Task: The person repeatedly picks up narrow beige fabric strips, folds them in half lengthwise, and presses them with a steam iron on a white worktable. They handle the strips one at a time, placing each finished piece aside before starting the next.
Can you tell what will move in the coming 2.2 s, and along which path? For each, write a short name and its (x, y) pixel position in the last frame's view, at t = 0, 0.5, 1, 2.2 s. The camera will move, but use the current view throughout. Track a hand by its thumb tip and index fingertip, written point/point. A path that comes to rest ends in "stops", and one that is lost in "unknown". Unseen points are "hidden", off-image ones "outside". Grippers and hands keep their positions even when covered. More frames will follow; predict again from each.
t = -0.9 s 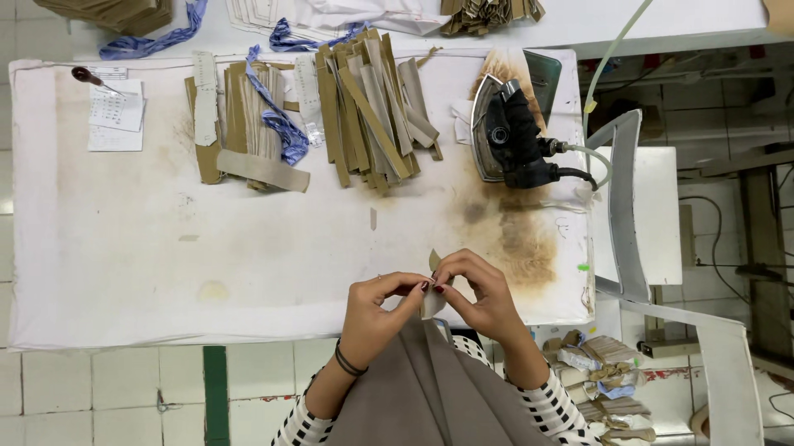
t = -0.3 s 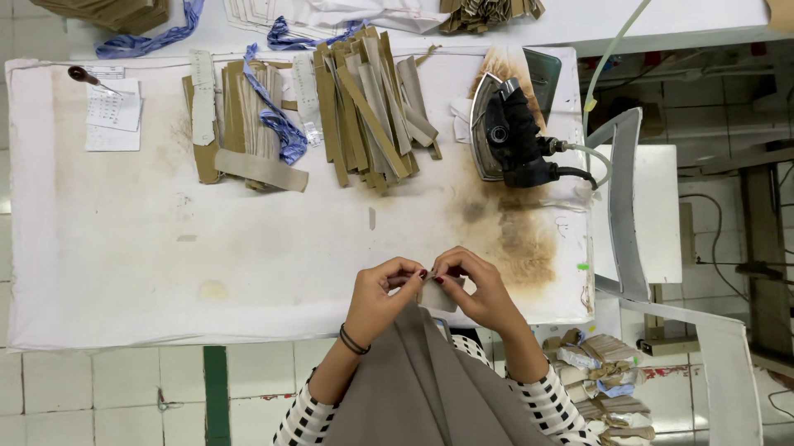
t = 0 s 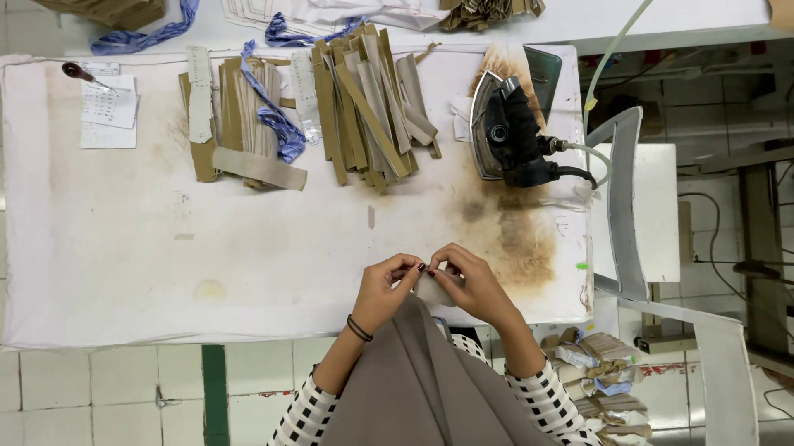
beige fabric strip: (433, 287) (432, 286) (431, 285) (417, 266)
left hand: (420, 267)/(425, 266) (418, 267)/(424, 267) (420, 272)/(423, 269) (367, 259)/(367, 258)
right hand: (433, 272)/(433, 272) (433, 271)/(431, 269) (432, 269)/(430, 269) (454, 268)/(459, 266)

